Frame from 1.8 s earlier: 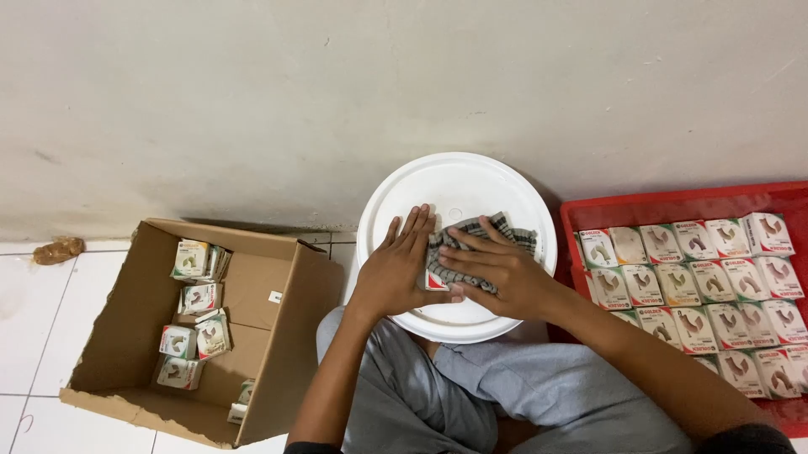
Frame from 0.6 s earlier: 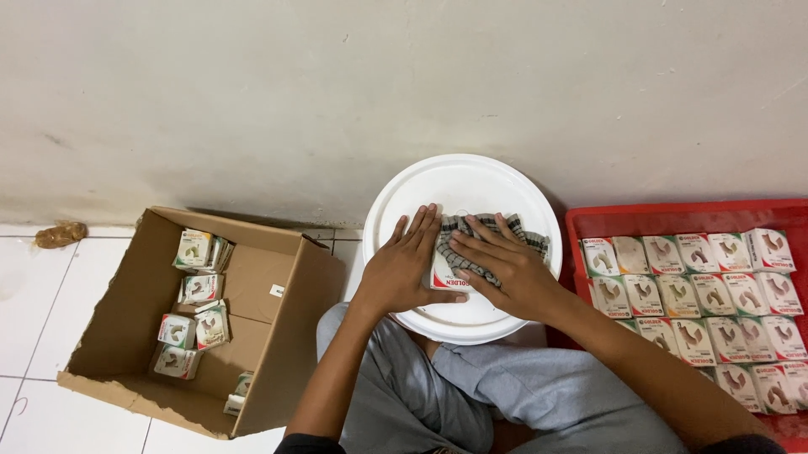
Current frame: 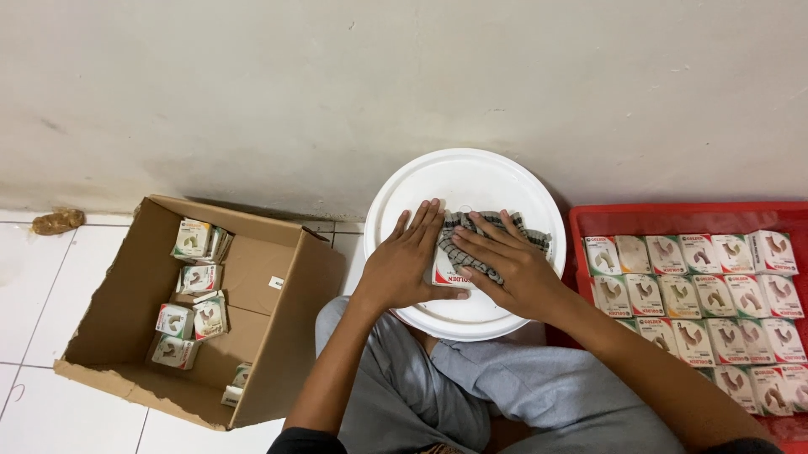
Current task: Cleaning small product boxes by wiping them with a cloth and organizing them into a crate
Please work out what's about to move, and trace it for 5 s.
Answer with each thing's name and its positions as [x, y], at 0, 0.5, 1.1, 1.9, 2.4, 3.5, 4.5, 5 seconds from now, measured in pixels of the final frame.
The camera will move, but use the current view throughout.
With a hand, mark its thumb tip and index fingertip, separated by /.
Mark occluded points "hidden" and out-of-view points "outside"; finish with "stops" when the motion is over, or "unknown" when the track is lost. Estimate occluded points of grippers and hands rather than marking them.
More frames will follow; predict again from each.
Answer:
grey checkered cloth: [490, 243] [484, 252] [476, 263] [486, 244] [480, 255] [478, 261] [492, 240] [485, 250]
right hand: [464, 270]/[452, 244] [461, 284]/[445, 261] [459, 303]/[442, 280] [462, 273]/[449, 244] [459, 290]/[444, 265] [461, 300]/[444, 276] [466, 264]/[454, 237] [464, 280]/[448, 262]

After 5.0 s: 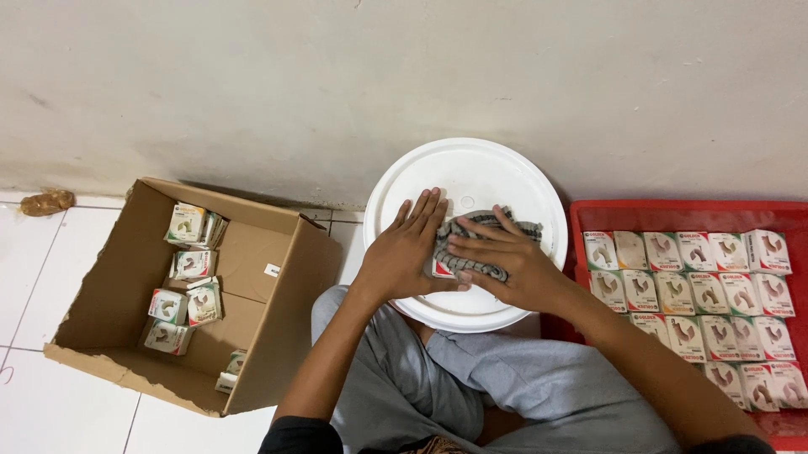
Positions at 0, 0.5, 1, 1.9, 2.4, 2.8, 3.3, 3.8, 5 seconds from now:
grey checkered cloth: [486, 242] [481, 253] [487, 248] [480, 255] [481, 251] [491, 238] [484, 249] [478, 257] [480, 257]
right hand: [465, 272]/[449, 253] [462, 292]/[447, 274] [462, 281]/[450, 263] [461, 289]/[448, 271] [463, 287]/[447, 268] [463, 264]/[454, 237] [458, 283]/[447, 254] [459, 296]/[442, 273] [463, 292]/[446, 272]

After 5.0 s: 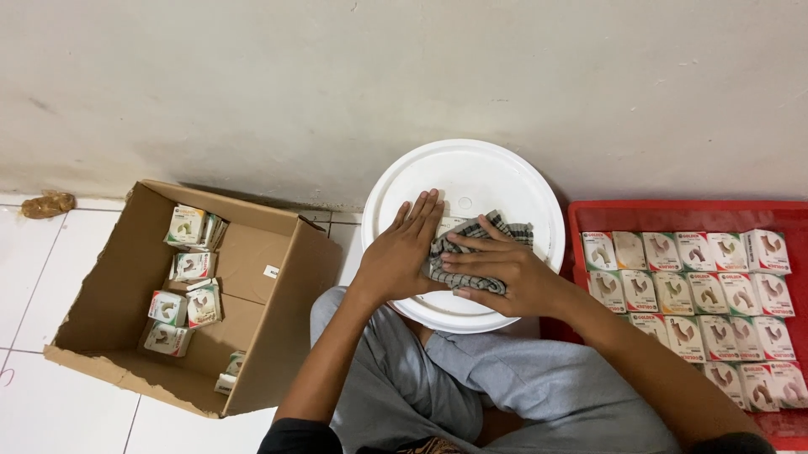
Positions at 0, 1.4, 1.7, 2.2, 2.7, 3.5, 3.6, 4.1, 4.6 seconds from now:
grey checkered cloth: [477, 255] [477, 256] [487, 239] [482, 247] [476, 256] [479, 249] [487, 240] [476, 256] [477, 255]
right hand: [460, 290]/[444, 270] [459, 293]/[446, 274] [460, 268]/[448, 240] [459, 278]/[444, 256] [458, 294]/[445, 275] [460, 281]/[444, 260] [461, 269]/[449, 243] [461, 291]/[444, 273] [457, 294]/[440, 270]

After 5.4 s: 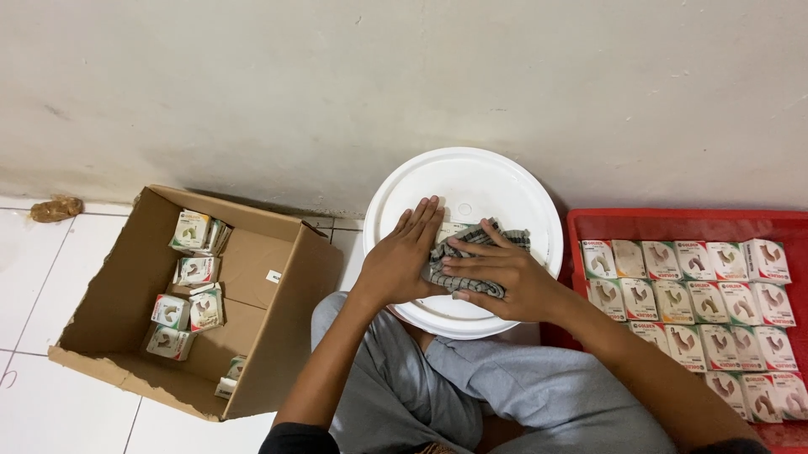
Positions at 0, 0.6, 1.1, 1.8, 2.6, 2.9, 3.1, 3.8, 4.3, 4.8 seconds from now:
grey checkered cloth: [476, 260] [476, 261] [482, 251] [480, 257] [479, 259] [487, 246] [484, 253] [479, 257] [490, 243] [483, 256]
right hand: [460, 292]/[444, 273] [460, 297]/[444, 279] [460, 283]/[447, 264] [458, 294]/[445, 273] [460, 293]/[447, 277] [463, 268]/[453, 248] [463, 282]/[453, 264] [459, 290]/[446, 269] [463, 267]/[453, 238] [472, 282]/[451, 257]

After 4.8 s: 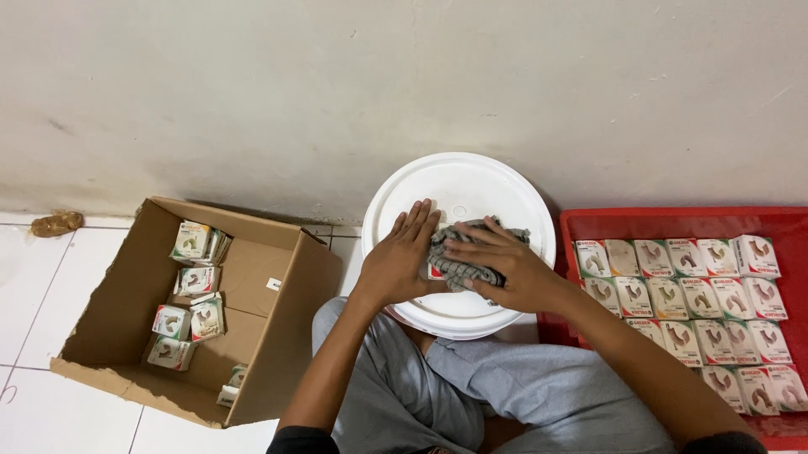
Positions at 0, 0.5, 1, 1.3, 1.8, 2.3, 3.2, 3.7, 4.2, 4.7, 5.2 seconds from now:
grey checkered cloth: [477, 252] [494, 230] [509, 216] [132, 389] stops
small white Golden product box: [448, 255] [453, 252] [452, 251] [453, 248] [456, 236] [518, 182] [522, 167] [511, 179] [509, 180] [511, 170] [509, 169]
left hand: [449, 289]/[437, 212] [458, 293]/[437, 216] [456, 291]/[434, 212] [456, 286]/[428, 212] [459, 272]/[428, 211] [520, 224]/[480, 150] [525, 200]/[493, 142] [511, 208]/[486, 157] [509, 210]/[484, 164] [514, 200]/[488, 158] [506, 200]/[486, 164]
right hand: [468, 279]/[446, 256] [484, 248]/[486, 210] [476, 272]/[483, 214] [465, 283]/[479, 224] [470, 270]/[480, 215] [532, 221]/[551, 157] [537, 197]/[548, 147] [522, 205]/[531, 163] [517, 209]/[528, 153] [519, 202]/[534, 159] [514, 211]/[528, 168]

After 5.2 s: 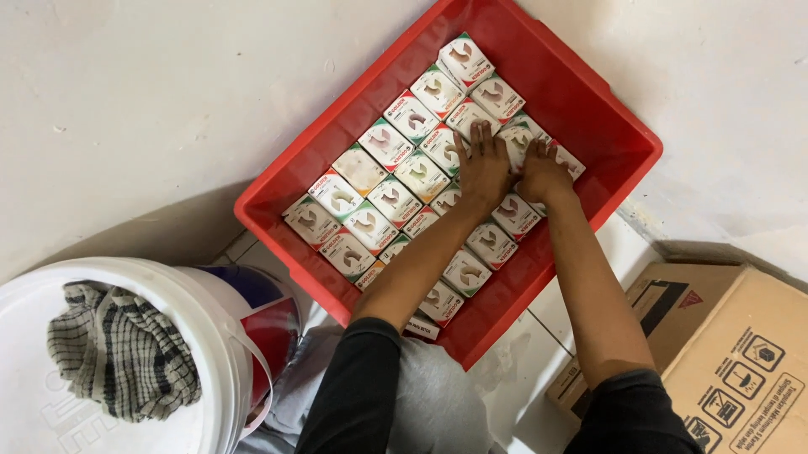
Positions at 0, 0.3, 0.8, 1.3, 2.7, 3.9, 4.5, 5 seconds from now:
small white Golden product box: [516, 144] [523, 144] [524, 156] [523, 179] hidden hidden hidden hidden
small white Golden product box: hidden hidden hidden hidden hidden [407, 158] [420, 165] [421, 176]
left hand: [514, 174]/[494, 138] [517, 177]/[502, 123] [530, 191]/[501, 127] [519, 207]/[517, 116] [369, 200]/[357, 125] [407, 200]/[388, 153] [410, 201]/[398, 131] [425, 204]/[400, 147]
right hand: [522, 187]/[536, 144] [526, 166]/[543, 133] [549, 110]/[551, 126] [526, 145]/[549, 106] [394, 187]/[408, 127] [425, 189]/[435, 137] [426, 198]/[443, 138] [428, 206]/[443, 143]

